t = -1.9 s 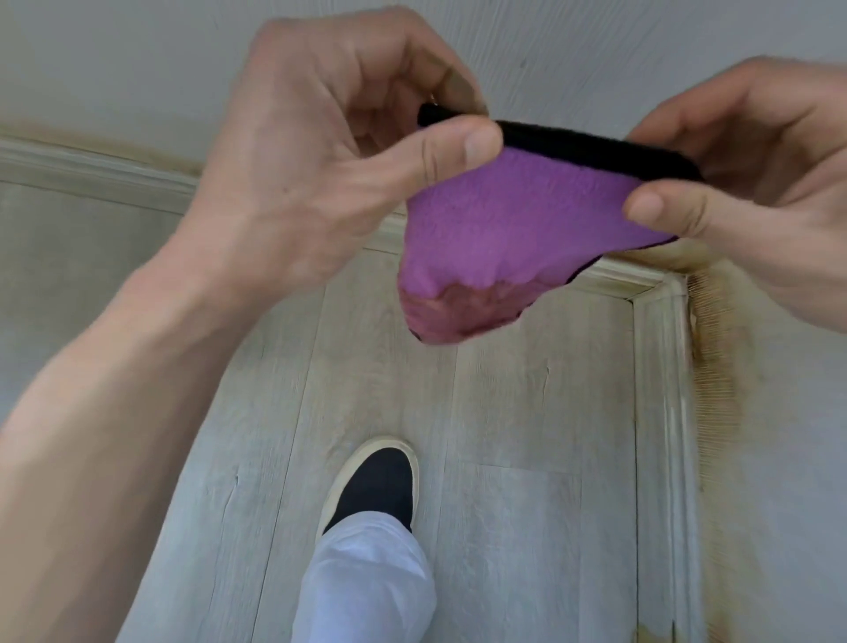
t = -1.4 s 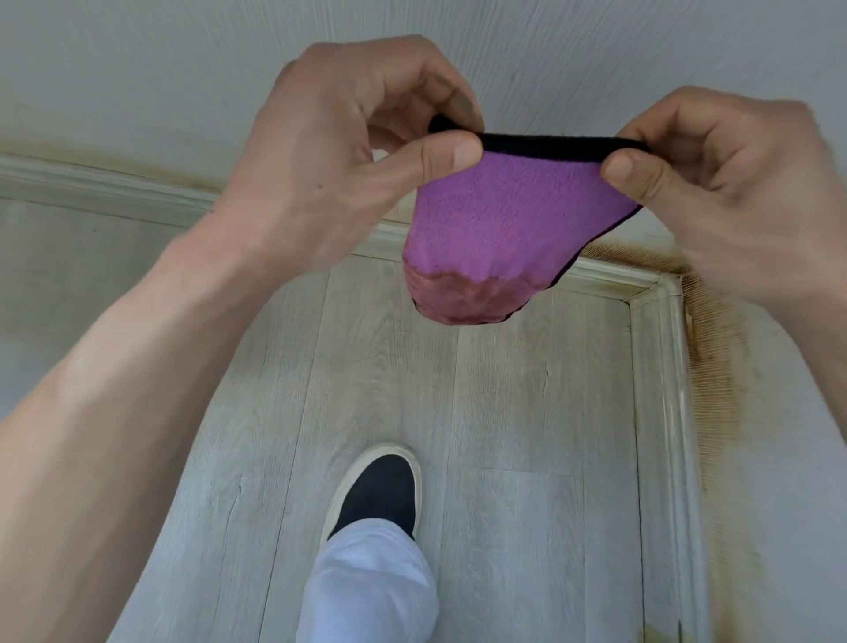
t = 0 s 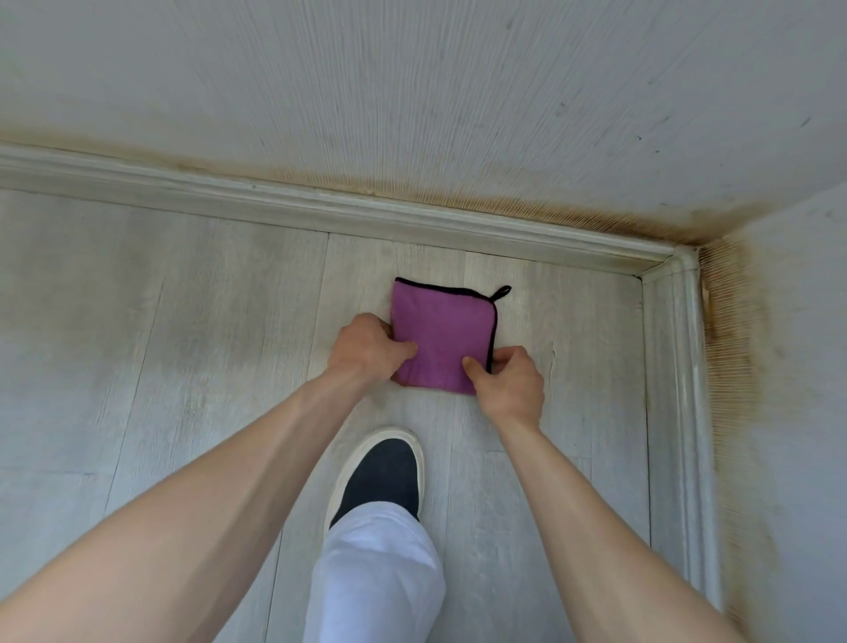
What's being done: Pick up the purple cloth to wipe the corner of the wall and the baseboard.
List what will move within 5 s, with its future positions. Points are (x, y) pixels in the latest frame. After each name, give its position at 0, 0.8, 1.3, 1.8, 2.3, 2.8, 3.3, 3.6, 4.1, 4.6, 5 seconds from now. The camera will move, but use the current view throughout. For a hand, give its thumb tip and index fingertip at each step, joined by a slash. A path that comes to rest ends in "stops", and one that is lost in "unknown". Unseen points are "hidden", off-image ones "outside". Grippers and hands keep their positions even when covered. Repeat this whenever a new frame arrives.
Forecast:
purple cloth with black trim: (443, 337) (461, 358) (522, 368) (513, 377) (499, 362) (523, 384) (526, 333) (496, 295) (459, 260) (464, 259) (493, 263)
left hand: (419, 347)/(403, 353) (453, 361)/(453, 337) (532, 410)/(523, 373) (488, 377)/(509, 368) (512, 399)/(508, 393) (483, 389)/(479, 342) (439, 357)/(441, 319) (421, 374)/(431, 341) (401, 352)/(414, 324) (400, 362)/(413, 337) (401, 368)/(416, 343)
right hand: (464, 355)/(492, 355) (496, 327)/(449, 328) (540, 354)/(508, 359) (533, 359)/(523, 353) (497, 337)/(503, 316) (527, 351)/(531, 345) (529, 342)/(580, 312) (456, 320)/(484, 285) (461, 287)/(449, 255) (475, 294)/(465, 272) (497, 287)/(499, 260)

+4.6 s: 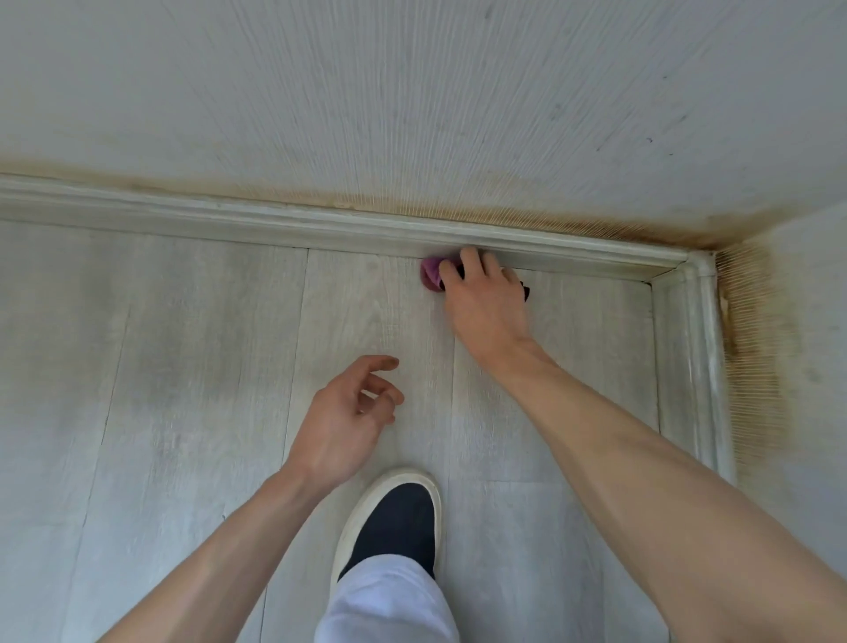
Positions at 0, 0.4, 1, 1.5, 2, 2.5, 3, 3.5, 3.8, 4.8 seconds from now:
purple cloth with black trim: (457, 272) (488, 276) (557, 283) (547, 296) (598, 273) (552, 275) (561, 285) (569, 279) (525, 269) (528, 244)
left hand: (387, 394)/(401, 365) (387, 401)/(403, 372) (388, 396)/(401, 370) (403, 394)/(420, 369) (412, 394)/(430, 370) (416, 407)/(437, 383) (411, 407)/(431, 379) (402, 397)/(419, 366) (415, 408)/(433, 376) (382, 410)/(398, 375)
right hand: (470, 309)/(458, 286) (493, 302)/(494, 272) (552, 321)/(542, 285) (547, 322)/(538, 292) (598, 268)/(624, 251) (553, 270)/(571, 259) (584, 274)/(596, 272) (606, 250)/(613, 257) (558, 242)/(568, 241) (543, 234)/(564, 244)

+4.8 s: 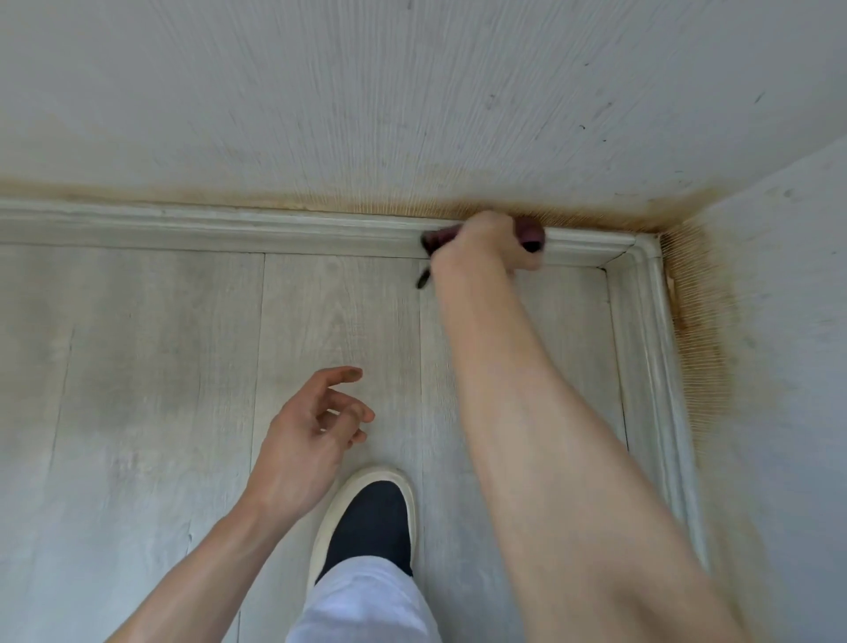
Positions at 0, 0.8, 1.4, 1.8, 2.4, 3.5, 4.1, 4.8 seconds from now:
purple cloth with black trim: (484, 236) (632, 250) (629, 290) (647, 280) (636, 269) (666, 380) (659, 360) (663, 371)
left hand: (347, 409)/(362, 373) (399, 403)/(408, 347) (391, 406)/(403, 348) (394, 412)/(402, 349) stops
right hand: (497, 225)/(519, 234) (650, 279)/(651, 252) (630, 287)/(663, 247) (654, 270)/(679, 233) (631, 269)/(621, 260) (634, 405)/(626, 398) (632, 397)/(624, 383) (623, 402)/(614, 396)

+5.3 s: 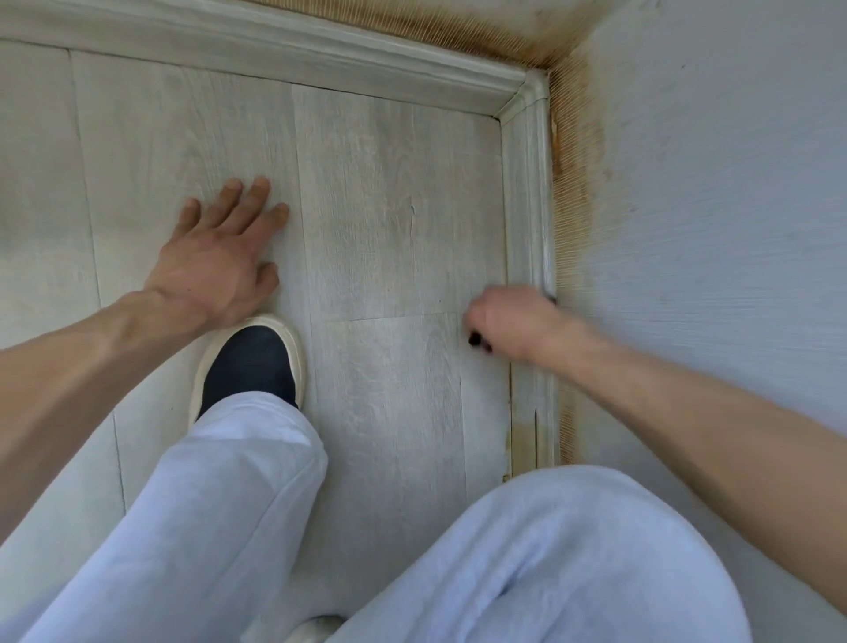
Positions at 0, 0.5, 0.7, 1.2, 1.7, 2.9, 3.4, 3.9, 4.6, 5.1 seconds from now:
purple cloth with black trim: (503, 325) (541, 372) (485, 385) (472, 354) (477, 364) (484, 375) (437, 319) (440, 274) (495, 237) (492, 189)
left hand: (269, 264)/(274, 200) (269, 264)/(274, 200) (269, 265)/(276, 204) (456, 323)/(462, 330) (481, 364)/(458, 357) (469, 344)/(482, 307) (445, 282)/(422, 247) (433, 234)/(431, 215) (392, 230)/(401, 214) (379, 237)/(386, 220)
right hand: (490, 333)/(487, 331) (501, 382)/(492, 368) (488, 374)/(470, 367) (492, 333)/(476, 310) (519, 328)/(494, 323) (485, 419)/(500, 429) (439, 364)/(449, 338) (439, 263)/(453, 238) (495, 281)/(486, 287) (503, 236)/(495, 208)

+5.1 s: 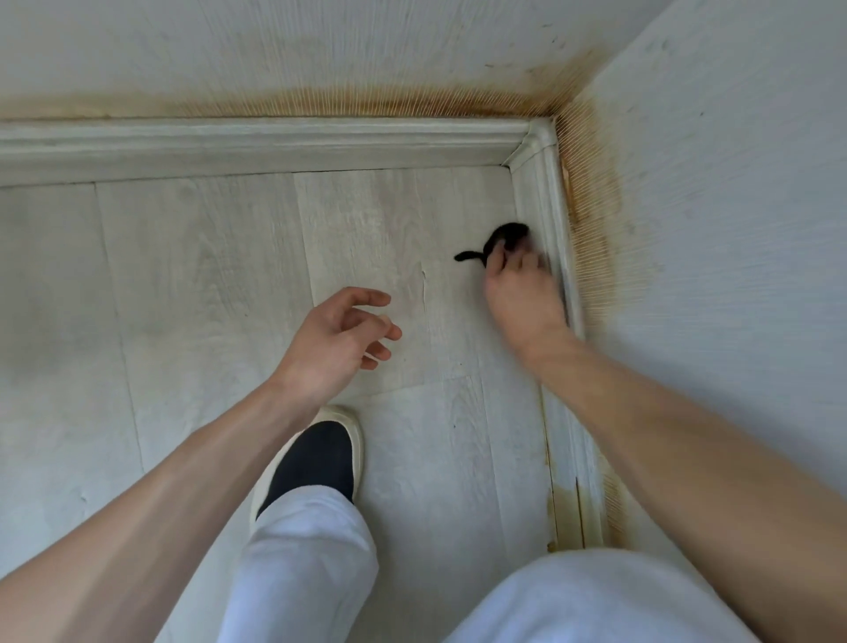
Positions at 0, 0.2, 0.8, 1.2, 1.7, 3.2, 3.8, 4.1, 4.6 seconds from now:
purple cloth with black trim: (506, 243) (523, 374) (533, 463) (521, 367) (524, 379) (533, 486) (500, 294) (465, 184) (486, 183)
left hand: (383, 322)/(390, 302) (390, 305)/(400, 285) (416, 337)/(426, 318) (424, 374)/(433, 353) (440, 378)/(450, 360) (412, 367)/(422, 348) (391, 347)/(402, 329) (358, 337)/(372, 318) (357, 331)/(372, 312)
right hand: (522, 291)/(513, 260) (550, 447)/(536, 394) (550, 528)/(541, 490) (540, 411)/(532, 370) (546, 437)/(536, 403) (545, 477)/(535, 453) (517, 281)/(513, 248) (487, 176)/(489, 159) (495, 189)/(512, 157)

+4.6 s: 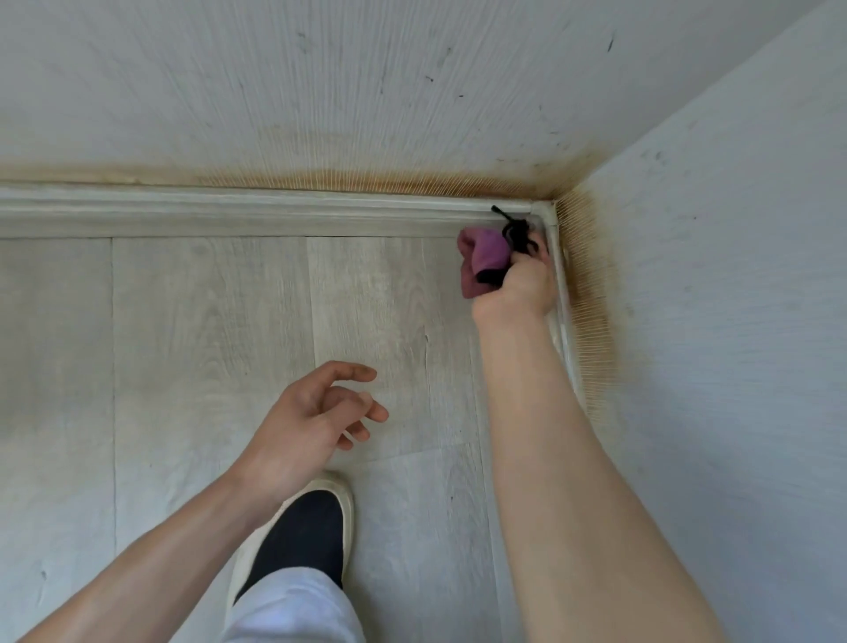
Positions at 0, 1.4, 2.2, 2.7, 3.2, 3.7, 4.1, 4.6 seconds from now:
purple cloth with black trim: (491, 256) (488, 277) (467, 249) (438, 257) (498, 230) (551, 243) (550, 264) (537, 336)
left hand: (360, 399)/(376, 380) (342, 438)/(362, 415) (287, 442)/(306, 420) (335, 438)/(357, 416) (320, 443)/(340, 423) (303, 435)/(322, 414) (303, 435)/(321, 414) (354, 482)/(378, 458)
right hand: (499, 263)/(515, 234) (506, 287)/(513, 249) (486, 263)/(508, 235) (455, 257)/(476, 229) (512, 257)/(508, 245) (531, 262)/(526, 252) (527, 286)/(522, 271) (521, 344)/(524, 318)

